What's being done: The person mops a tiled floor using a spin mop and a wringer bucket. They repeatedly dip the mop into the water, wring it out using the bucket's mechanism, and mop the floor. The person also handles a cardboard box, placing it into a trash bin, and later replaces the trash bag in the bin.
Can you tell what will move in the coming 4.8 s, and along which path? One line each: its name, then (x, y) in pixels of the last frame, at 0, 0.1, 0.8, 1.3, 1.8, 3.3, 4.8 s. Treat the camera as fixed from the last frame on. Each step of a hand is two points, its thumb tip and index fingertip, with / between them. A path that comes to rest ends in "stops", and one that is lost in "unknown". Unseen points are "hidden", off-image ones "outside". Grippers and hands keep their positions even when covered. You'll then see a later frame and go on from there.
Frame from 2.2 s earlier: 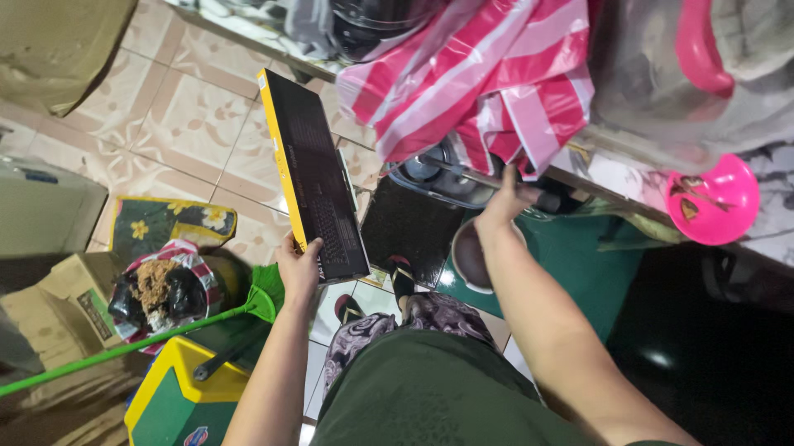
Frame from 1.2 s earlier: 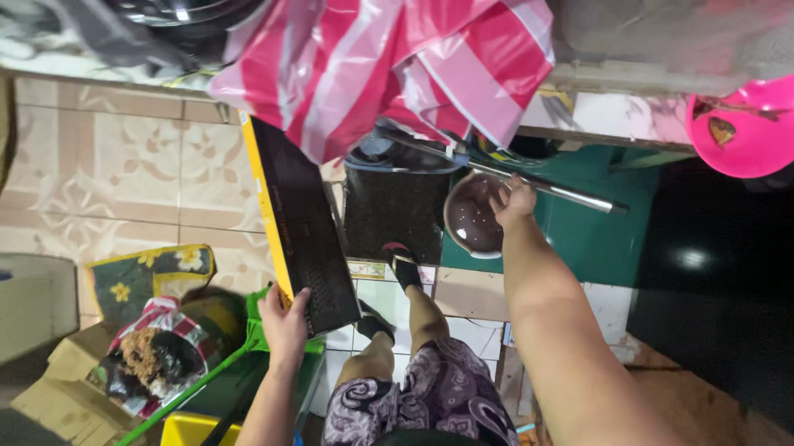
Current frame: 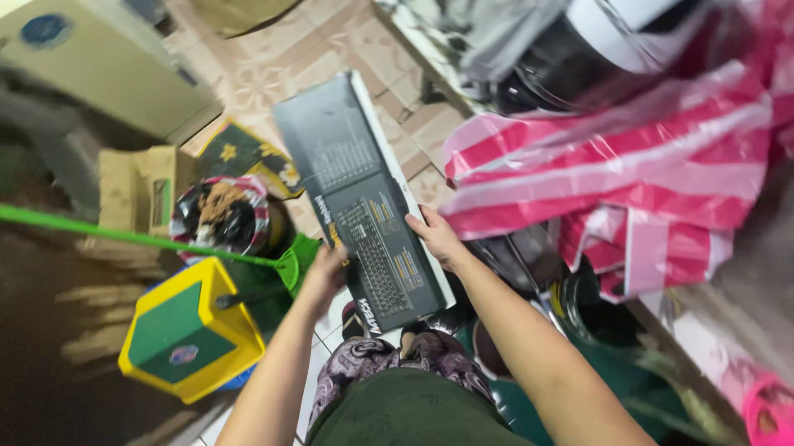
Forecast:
black and yellow cardboard keyboard box: (362, 204) (337, 214) (365, 192) (371, 204) (363, 205) (396, 267) (348, 202)
left hand: (345, 249)/(347, 240) (317, 231)/(321, 222) (342, 214)/(317, 196) (288, 232)/(286, 216) (286, 230)/(283, 218) (268, 253)/(250, 210) (314, 250)/(311, 229)
right hand: (408, 216)/(401, 210) (397, 221)/(391, 213) (417, 196)/(413, 187) (455, 180)/(450, 168) (451, 193)/(447, 178) (472, 245)/(467, 237) (431, 158)/(423, 142)

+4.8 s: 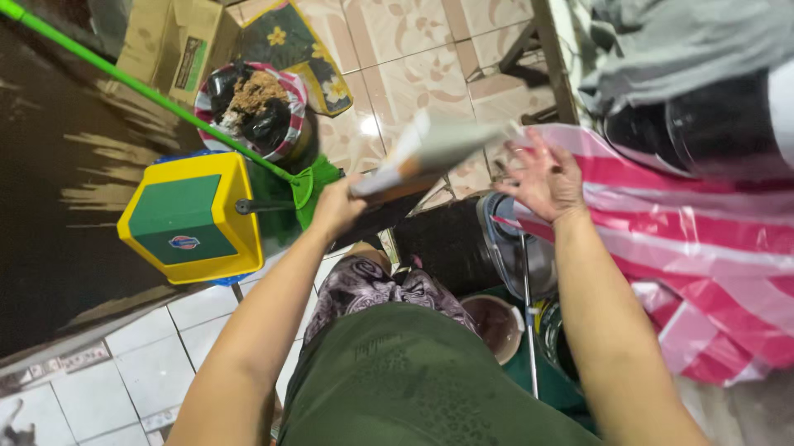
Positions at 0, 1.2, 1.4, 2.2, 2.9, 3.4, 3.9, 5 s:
black and yellow cardboard keyboard box: (416, 167) (235, 28) (231, 13) (236, 21) (284, 46) (279, 83) (269, 102) (270, 103)
pink striped bag filled with trash: (252, 109) (252, 109) (252, 109) (235, 105) (266, 99) (260, 86) (265, 97) (242, 88)
dark green round trash bucket: (288, 139) hidden hidden (230, 97) (270, 102) (269, 95) (282, 112) (276, 112)
left hand: (363, 202)/(367, 180) (266, 82)/(250, 63) (249, 47)/(251, 42) (288, 144)/(294, 149) (326, 151)/(318, 152) (321, 168)/(326, 163) (305, 170)/(306, 171) (271, 150)/(276, 154)
right hand: (530, 163)/(521, 136) (282, 44)/(263, 29) (273, 56)/(256, 24) (270, 42)/(267, 26) (316, 61)/(320, 44) (317, 104)/(313, 85) (301, 120)/(297, 104) (285, 126)/(301, 118)

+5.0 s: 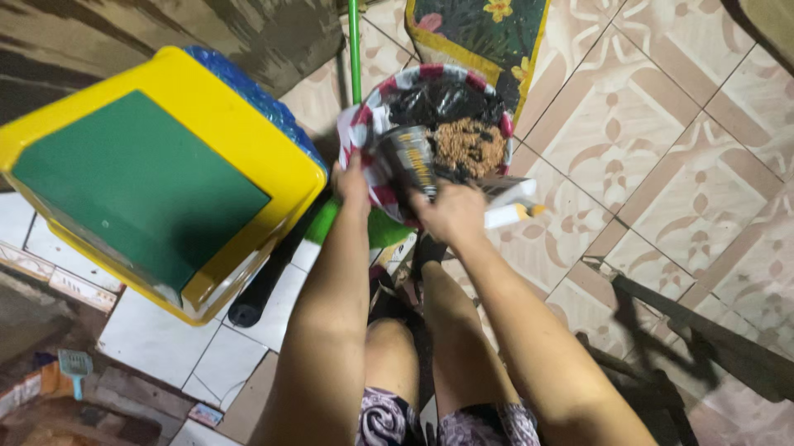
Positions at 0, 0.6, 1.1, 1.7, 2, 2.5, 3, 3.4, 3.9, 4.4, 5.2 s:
black and yellow cardboard keyboard box: (434, 176) (426, 154) (476, 167) (476, 167) (492, 189) (483, 188) (473, 187) (531, 232) (659, 345) hidden outside
pink striped bag filled with trash: (428, 136) (450, 102) (458, 131) (501, 124) (490, 126) (470, 145) (479, 152) (541, 186) (671, 298) hidden outside
left hand: (357, 152)/(357, 157) (381, 152)/(368, 149) (409, 175)/(369, 162) (465, 203)/(397, 151) (456, 206)/(401, 153) (452, 212)/(392, 164) (411, 157)/(401, 149) (431, 162)/(435, 139) (473, 129)/(493, 84) unknown
right hand: (412, 197)/(436, 199) (396, 164)/(414, 154) (496, 191)/(477, 204) (524, 167)/(517, 159) (522, 163)/(528, 151) (511, 236)/(506, 217) (523, 194)/(535, 161) (607, 216)/(617, 190) outside unknown

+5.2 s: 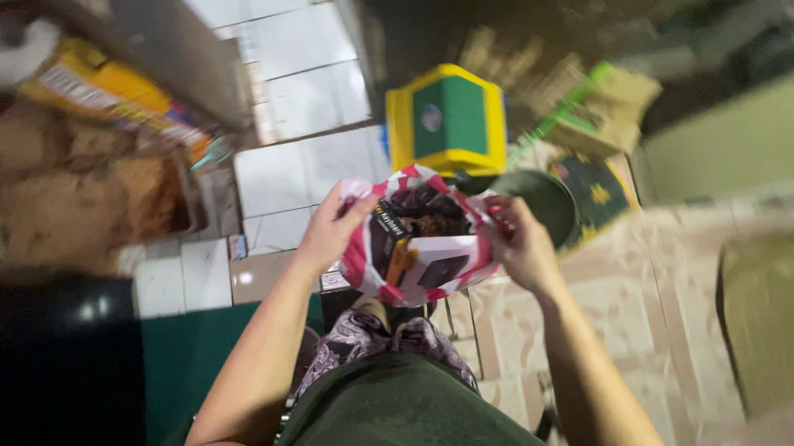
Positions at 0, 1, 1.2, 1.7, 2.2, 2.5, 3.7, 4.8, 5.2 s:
black and yellow cardboard keyboard box: (422, 254) (194, 139) (190, 126) (207, 117) stops
pink striped bag filled with trash: (419, 235) (180, 123) (184, 125) (214, 117) stops
empty pink striped plastic bag: hidden hidden hidden hidden hidden hidden outside outside (662, 282)
left hand: (370, 201)/(372, 194) (153, 150)/(144, 149) (156, 159)/(148, 162) (169, 124)/(142, 114) (329, 113)/(329, 111) (431, 191)/(426, 189) outside outside outside
right hand: (484, 229)/(493, 208) (212, 100)/(206, 86) (218, 108)/(216, 87) (232, 104)/(246, 84) (349, 125)/(359, 122) (454, 231)/(456, 228) outside outside (566, 362)/(541, 339)

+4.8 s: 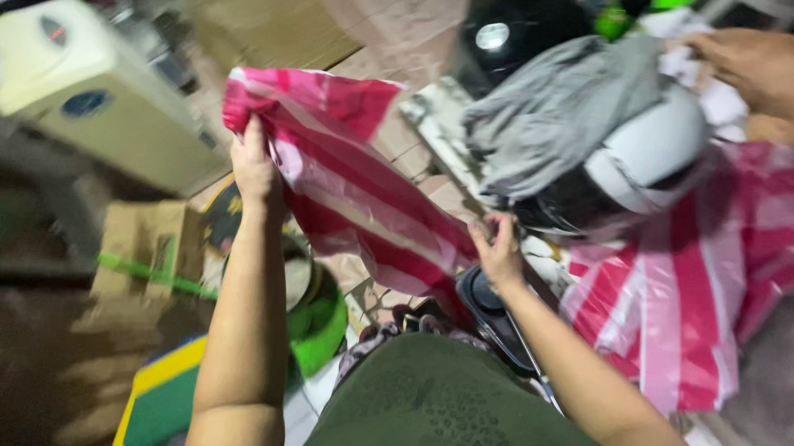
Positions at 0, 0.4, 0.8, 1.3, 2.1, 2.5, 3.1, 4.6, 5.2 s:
empty pink striped plastic bag: (354, 180) (238, 221) (197, 310) (280, 282) (236, 284) (232, 315) (242, 276) (263, 267) (286, 277)
left hand: (252, 114)/(262, 99) (88, 201)/(143, 160) outside/(46, 408) (288, 260)/(282, 264) (131, 390)/(134, 381) (234, 337)/(150, 325) (163, 330)/(168, 329) (279, 285)/(265, 293) (268, 321)/(277, 321)
right hand: (472, 230)/(489, 223) (362, 216)/(358, 234) (346, 230)/(338, 230) (286, 251)/(281, 263) (307, 169)/(307, 167) (188, 232)/(188, 238) (244, 215)/(235, 214) (305, 256)/(294, 245) (283, 223)/(295, 228)

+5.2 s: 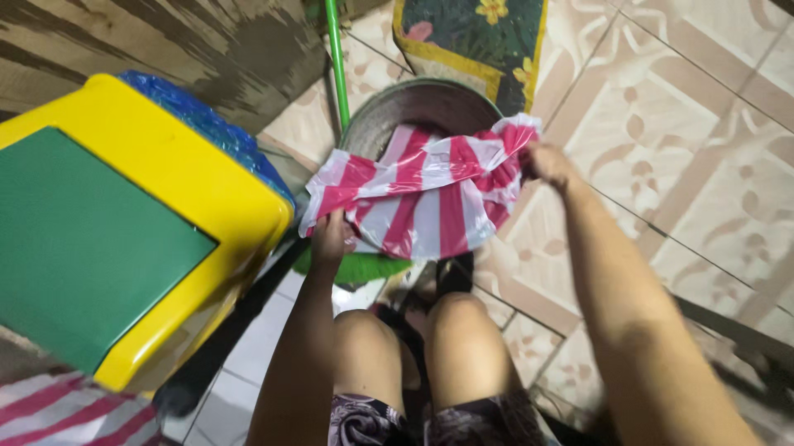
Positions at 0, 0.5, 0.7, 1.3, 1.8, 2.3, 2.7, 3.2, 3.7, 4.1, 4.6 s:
empty pink striped plastic bag: (422, 192) (420, 149) (420, 155) (429, 145) (431, 150) (419, 154) (438, 143) (424, 142) (415, 145) (411, 151) (412, 153)
left hand: (338, 204)/(345, 211) (366, 176)/(327, 154) (353, 139)/(321, 131) (346, 81)/(343, 80) (326, 88)/(321, 96) (353, 144)/(334, 112) (345, 144)/(333, 116) (399, 155)/(401, 137) (400, 192)/(385, 158) (426, 174)/(403, 160) (370, 192)/(328, 169)
right hand: (519, 139)/(511, 158) (498, 63)/(498, 56) (478, 67)/(469, 68) (489, 53)/(482, 56) (491, 90)/(483, 83) (423, 180)/(427, 173) (373, 190)/(358, 177) (402, 162)/(408, 151) (462, 198)/(463, 186) (438, 172)/(436, 163) (491, 125)/(486, 124)

